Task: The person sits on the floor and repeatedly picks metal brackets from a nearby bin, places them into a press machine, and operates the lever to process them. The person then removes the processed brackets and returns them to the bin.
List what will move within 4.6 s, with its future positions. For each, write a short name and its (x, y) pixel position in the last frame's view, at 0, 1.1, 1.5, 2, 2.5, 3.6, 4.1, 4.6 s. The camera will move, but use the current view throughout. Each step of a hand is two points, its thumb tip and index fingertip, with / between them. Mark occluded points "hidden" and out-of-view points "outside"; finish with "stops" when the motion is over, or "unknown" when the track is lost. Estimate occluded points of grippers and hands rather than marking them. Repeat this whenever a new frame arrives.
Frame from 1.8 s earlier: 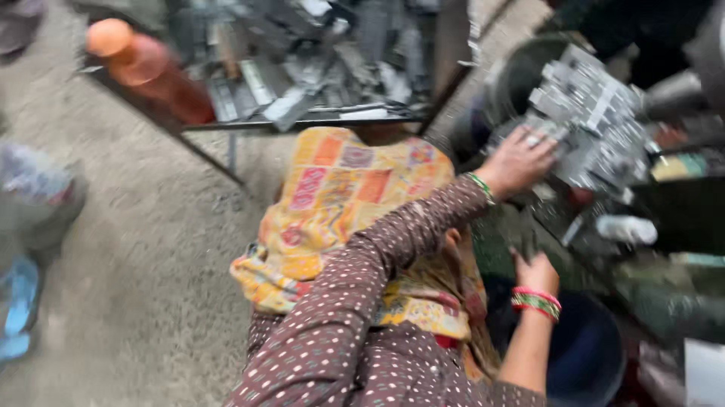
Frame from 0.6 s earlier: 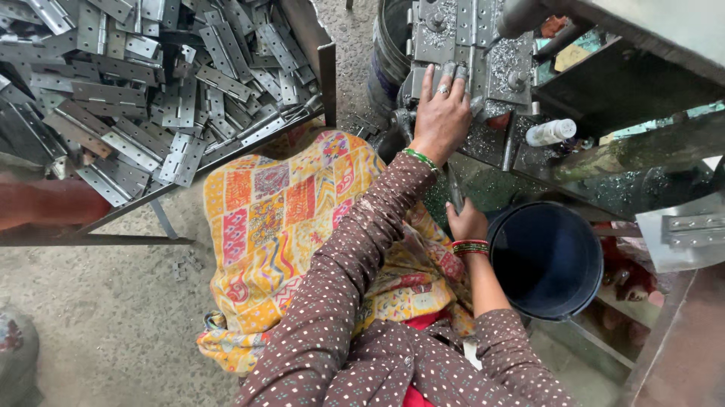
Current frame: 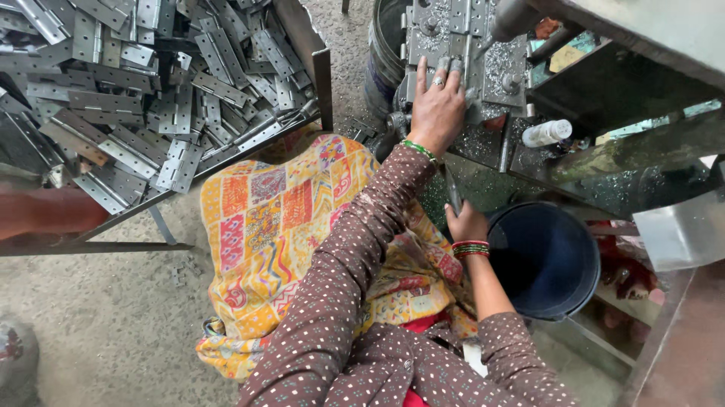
metal machine lever: (450, 181) (451, 175) (454, 171) (457, 176) (457, 169) (461, 169) (461, 166) (449, 182)
perforated steel hinge: (466, 61) (466, 30) (465, 32) (482, 124) (470, 63) (464, 74) stops
left hand: (455, 96)/(454, 81) (457, 72)/(454, 62) (455, 74)/(456, 61) (470, 135)/(473, 121) (465, 82)/(465, 70) (459, 100)/(454, 85) (459, 91)/(450, 84) (457, 90)/(452, 77)
right hand: (445, 202)/(458, 207) (451, 202)/(467, 208) (452, 200)/(468, 208) (456, 200)/(472, 203) (454, 198)/(471, 203) (455, 195)/(476, 201) (455, 194)/(478, 198) (444, 204)/(457, 210)

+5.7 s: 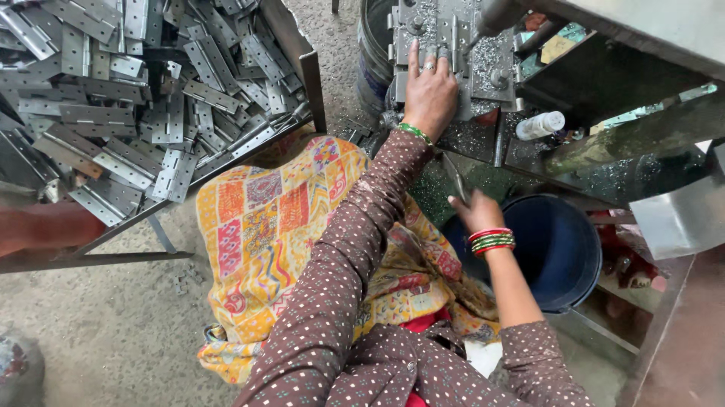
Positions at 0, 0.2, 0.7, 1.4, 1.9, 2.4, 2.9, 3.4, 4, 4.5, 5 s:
metal machine lever: (451, 170) (449, 176) (449, 179) (452, 154) (453, 155) (458, 153) (460, 169) (458, 171) (448, 181) stops
perforated steel hinge: (454, 42) (460, 34) (459, 28) (456, 17) (456, 17) (456, 17) (456, 17) (453, 25) (453, 22) (456, 12) hidden
perforated steel hinge: hidden hidden hidden (157, 114) (160, 108) (230, 86) (448, 86) (452, 76) (451, 70) (454, 53) (450, 40)
left hand: (445, 81)/(442, 82) (445, 80)/(442, 74) (448, 73)/(445, 68) (240, 107)/(208, 95) (185, 113)/(172, 106) (227, 99)/(213, 80) (454, 112)/(442, 84) (448, 102)/(445, 92) (452, 102)/(447, 89) (443, 88)/(447, 82) (442, 80)/(444, 81)
right hand: (453, 199)/(470, 203) (443, 200)/(457, 203) (448, 200)/(464, 205) (457, 192)/(475, 203) (455, 189)/(470, 201) (456, 185)/(479, 191) (455, 194)/(476, 198) (454, 196)/(476, 200) (443, 203)/(457, 205) stops

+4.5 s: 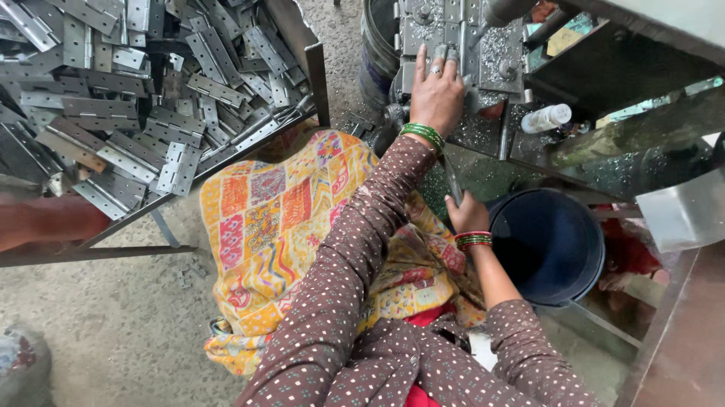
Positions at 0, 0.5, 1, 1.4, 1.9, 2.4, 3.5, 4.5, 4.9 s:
perforated steel hinge: (461, 50) (457, 36) (461, 28) (458, 32) (468, 114) (452, 86) (458, 69) (458, 40) (457, 33)
left hand: (448, 85)/(452, 79) (447, 77)/(449, 78) (448, 73)/(448, 77) (455, 68)/(447, 66) (456, 129)/(457, 114) (443, 95)/(445, 74) (450, 98)/(446, 76) (449, 85)/(443, 83) (448, 82)/(447, 75)
right hand: (443, 199)/(456, 204) (446, 197)/(462, 202) (454, 197)/(473, 200) (444, 200)/(461, 204) (453, 196)/(471, 200) (451, 196)/(469, 200) (438, 203)/(451, 205) (450, 198)/(465, 207) (446, 195)/(460, 199)

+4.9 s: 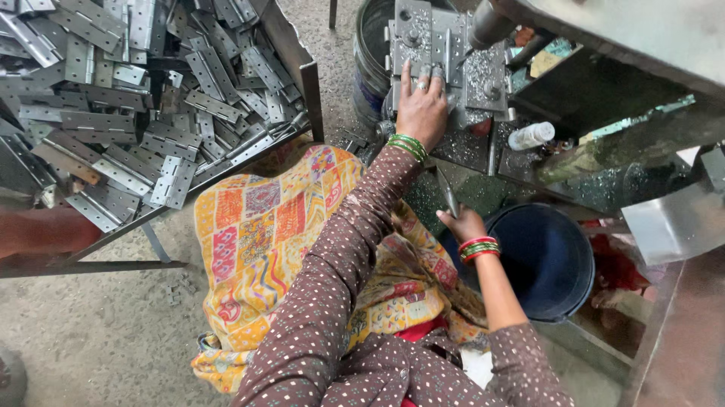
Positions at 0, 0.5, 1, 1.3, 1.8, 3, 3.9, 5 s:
metal machine lever: (444, 185) (444, 189) (449, 170) (448, 168) (449, 171) (446, 189) stops
perforated steel hinge: (447, 55) (441, 43) (441, 43) (441, 43) (441, 43) (452, 38) (451, 28) hidden
perforated steel hinge: (172, 182) (172, 182) (172, 182) (183, 162) (204, 149) (451, 83) (450, 69) (453, 55)
left hand: (441, 100)/(440, 94) (435, 94)/(439, 92) (190, 153)/(181, 143) (184, 178)/(180, 166) (198, 157)/(198, 146) (449, 119)/(444, 97) (443, 107)/(442, 95) (442, 87)/(442, 78)

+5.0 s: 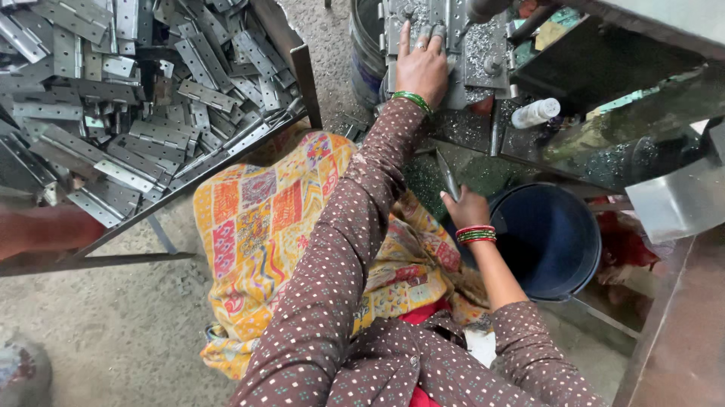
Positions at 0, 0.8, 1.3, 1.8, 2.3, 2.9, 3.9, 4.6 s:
perforated steel hinge: (447, 27) (443, 33) (458, 102) (432, 54) (449, 75) (443, 64) (442, 40) (442, 18)
left hand: (436, 62)/(437, 53) (438, 65)/(438, 50) (448, 122)/(454, 106) (435, 77)/(435, 44) (445, 98)/(440, 73) (441, 79)/(435, 56) (439, 83)/(441, 81) (442, 63)/(438, 59)

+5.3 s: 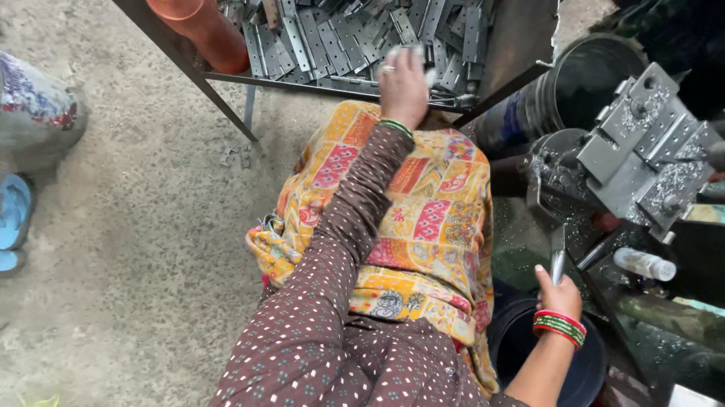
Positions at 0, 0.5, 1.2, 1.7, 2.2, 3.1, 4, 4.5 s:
metal machine lever: (557, 240) (560, 244) (555, 237) (554, 241) (548, 249) (526, 253) (533, 251) (524, 250)
perforated steel hinge: hidden (331, 16) (348, 13) (426, 75) (628, 193) (628, 178) (622, 178) (636, 166)
left hand: (435, 72)/(418, 47) (344, 38)/(344, 9) (354, 47)/(362, 2) (422, 76)/(434, 72) (606, 224)/(619, 220) (613, 192)/(618, 175) (603, 190)/(610, 176) (603, 193)/(605, 183)
right hand: (537, 270)/(543, 289) (539, 270)/(546, 288) (536, 266)/(543, 286) (536, 266)/(542, 282) (528, 264)/(537, 279) (514, 264)/(518, 277) (517, 268)/(524, 278) (509, 265)/(512, 280)

